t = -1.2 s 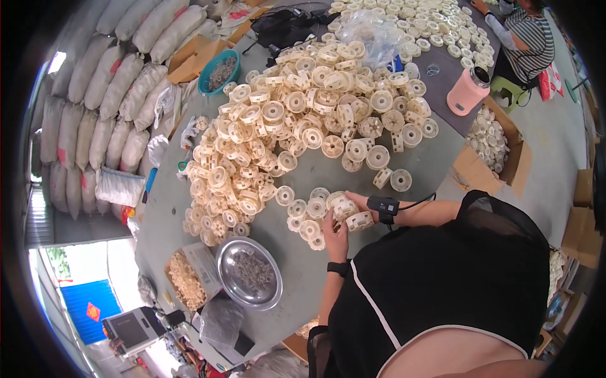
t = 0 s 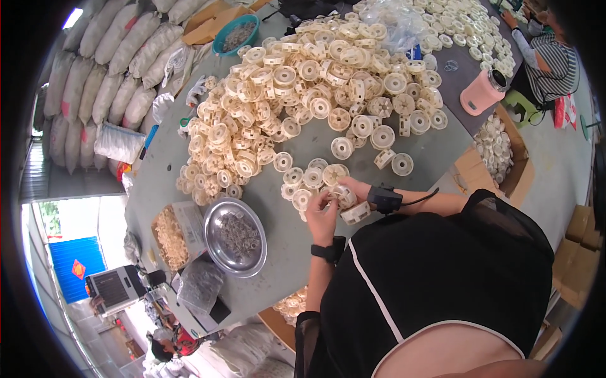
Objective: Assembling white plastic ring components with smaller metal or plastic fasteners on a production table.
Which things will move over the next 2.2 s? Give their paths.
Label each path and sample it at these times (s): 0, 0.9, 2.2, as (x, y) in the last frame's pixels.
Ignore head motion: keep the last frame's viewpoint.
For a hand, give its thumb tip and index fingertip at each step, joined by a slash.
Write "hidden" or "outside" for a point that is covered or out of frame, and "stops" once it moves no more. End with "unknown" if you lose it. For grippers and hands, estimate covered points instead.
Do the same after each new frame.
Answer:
left hand: (334, 201)/(329, 189) (329, 203)/(319, 193) (297, 221)/(295, 217)

